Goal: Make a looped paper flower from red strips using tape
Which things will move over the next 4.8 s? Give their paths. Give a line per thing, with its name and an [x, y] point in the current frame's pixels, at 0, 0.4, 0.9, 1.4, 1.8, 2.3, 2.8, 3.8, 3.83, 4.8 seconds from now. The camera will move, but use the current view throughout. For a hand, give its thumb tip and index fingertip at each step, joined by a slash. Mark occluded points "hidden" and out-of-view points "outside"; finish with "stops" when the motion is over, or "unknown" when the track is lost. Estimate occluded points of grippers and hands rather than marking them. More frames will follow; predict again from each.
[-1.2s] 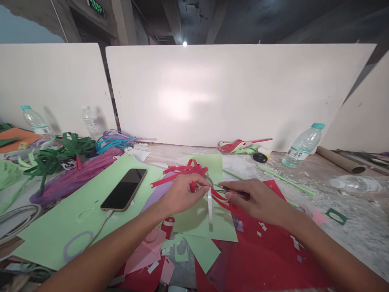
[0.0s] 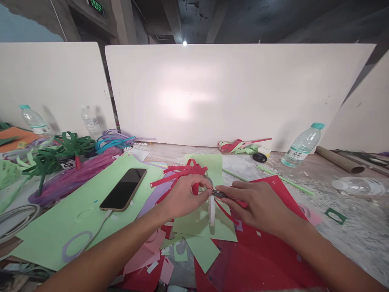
thin roll of tape: [212, 211] [212, 211] [212, 211] [211, 212] [212, 212] [212, 209] [187, 220] stops
pink-handled thread snips: [231, 198] [231, 198] [230, 198] [231, 199] [231, 198] [230, 197] [216, 239] [221, 249] stops
left hand: [210, 191]/[214, 193] [209, 189]/[214, 192] [210, 190]/[215, 193] [210, 189]/[214, 193] [211, 189]/[213, 193] [207, 178]/[208, 185] [207, 176]/[207, 183] [213, 195]/[217, 195] [214, 195]/[217, 195] [213, 189]/[210, 167]
right hand: [225, 199]/[215, 191] [225, 200]/[217, 193] [224, 199]/[215, 193] [223, 198]/[215, 193] [224, 197]/[215, 190] [223, 200]/[215, 202] [209, 247]/[201, 238] [219, 194]/[222, 203] [218, 194]/[222, 202] [209, 193]/[221, 195]

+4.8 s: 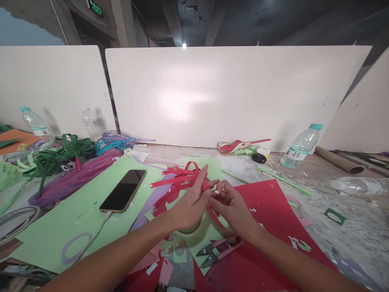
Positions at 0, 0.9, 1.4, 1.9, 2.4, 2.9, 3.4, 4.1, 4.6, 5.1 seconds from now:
red paper strip flower: [188, 177] [190, 176] [190, 176] [189, 175] [190, 176] [190, 176] [192, 173] [191, 180] [192, 177] [199, 175]
left hand: [212, 190]/[209, 168] [210, 191]/[212, 199] [210, 191]/[213, 201] [209, 193]/[214, 200] [210, 193]/[214, 201] [214, 196]/[216, 196] [208, 185]/[207, 189] [179, 199]/[171, 207] [176, 199]/[177, 199] [194, 184]/[202, 171]
right hand: [208, 194]/[220, 196] [215, 191]/[216, 199] [215, 196]/[215, 203] [214, 195]/[216, 203] [215, 193]/[216, 202] [215, 191]/[216, 199] [219, 185]/[215, 188] [209, 201]/[211, 203] [210, 194]/[211, 198] [207, 188]/[210, 190]

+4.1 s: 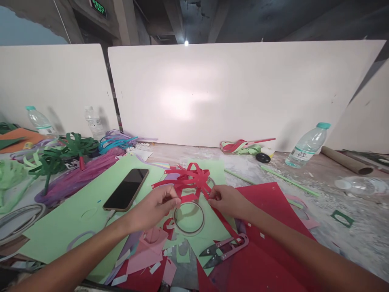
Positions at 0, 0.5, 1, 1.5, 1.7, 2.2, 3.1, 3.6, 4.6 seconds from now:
red paper strip flower: [194, 180] [195, 177] [203, 175] [198, 168] [193, 150] [184, 170] [176, 168] stops
left hand: [182, 199]/[174, 207] [179, 198]/[180, 198] [198, 183]/[205, 171] [194, 153]/[202, 153] [195, 138]/[199, 137] [181, 161]/[182, 152] [197, 187]/[201, 185] [193, 193]/[195, 195] [184, 182]/[179, 190]
right hand: [212, 201]/[215, 203] [214, 194]/[214, 198] [210, 187]/[213, 190] [222, 171]/[225, 177] [218, 180]/[218, 185] [216, 183]/[213, 186] [206, 193]/[206, 189] [211, 196]/[207, 200] [203, 185]/[203, 188]

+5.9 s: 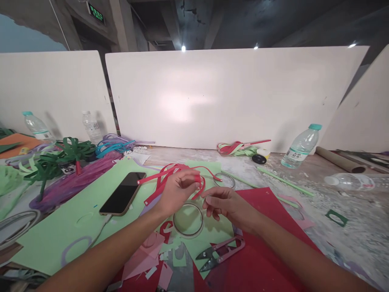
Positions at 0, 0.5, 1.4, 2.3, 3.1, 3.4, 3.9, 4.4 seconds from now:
red paper strip flower: [172, 173] [172, 175] [177, 171] [165, 170] stops
thin roll of tape: [188, 219] [188, 219] [188, 219] [194, 212] [192, 197] [189, 197] stops
pink-handled thread snips: [221, 251] [221, 251] [221, 251] [232, 221] [242, 225] stops
light green paper rectangle: [201, 252] [201, 252] [201, 252] [201, 252] [197, 212] [198, 209] [204, 201] [200, 180]
left hand: [203, 185]/[200, 174] [202, 183]/[197, 175] [174, 171]/[173, 159] [193, 230]/[203, 216] [207, 202]/[198, 207] [207, 201]/[192, 206] [203, 202]/[197, 211] [189, 174]/[186, 180]
right hand: [207, 199]/[203, 199] [206, 191]/[208, 198] [210, 193]/[203, 190] [223, 233]/[224, 222] [218, 191]/[215, 192] [214, 188]/[216, 195] [221, 179]/[221, 187] [223, 182]/[225, 188]

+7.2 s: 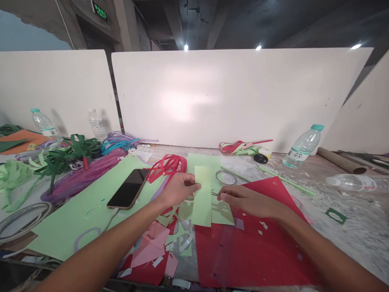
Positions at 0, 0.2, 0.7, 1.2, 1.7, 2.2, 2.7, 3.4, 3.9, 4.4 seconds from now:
light green paper rectangle: [202, 195] [203, 195] [205, 200] [206, 199] [205, 199] [205, 201] [208, 207] [208, 209] [208, 210] [206, 215]
left hand: [203, 185]/[195, 192] [203, 185]/[195, 192] [206, 188]/[197, 196] [205, 187]/[198, 194] [206, 186]/[199, 194] [206, 188]/[199, 195] [208, 192]/[202, 200] stops
right hand: [221, 194]/[228, 206] [222, 193]/[223, 203] [215, 199]/[228, 211] [215, 197]/[223, 206] [214, 197]/[220, 205] [213, 199]/[222, 206] [210, 200]/[223, 208] [209, 201]/[219, 208] [209, 202]/[217, 209] [210, 203]/[222, 208]

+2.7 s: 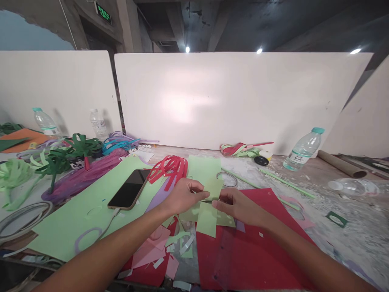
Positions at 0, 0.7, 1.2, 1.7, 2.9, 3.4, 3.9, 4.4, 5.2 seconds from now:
pink-handled thread snips: [221, 201] [221, 201] [222, 202] [221, 203] [215, 226] stops
light green paper rectangle: [209, 208] [209, 210] [209, 211] [207, 216] [205, 239] stops
left hand: [210, 194]/[203, 201] [209, 194]/[204, 201] [210, 195]/[205, 202] [209, 194]/[203, 201] [210, 190]/[214, 188] [210, 191]/[214, 187] [213, 184]/[213, 185] [215, 191]/[215, 188] [210, 191]/[210, 188]
right hand: [211, 202]/[224, 210] [210, 203]/[220, 210] [210, 203]/[219, 211] [212, 204]/[223, 210] [210, 192]/[216, 198] [211, 187]/[211, 188] [215, 187]/[215, 188] [215, 190]/[216, 190] [214, 191]/[212, 191]

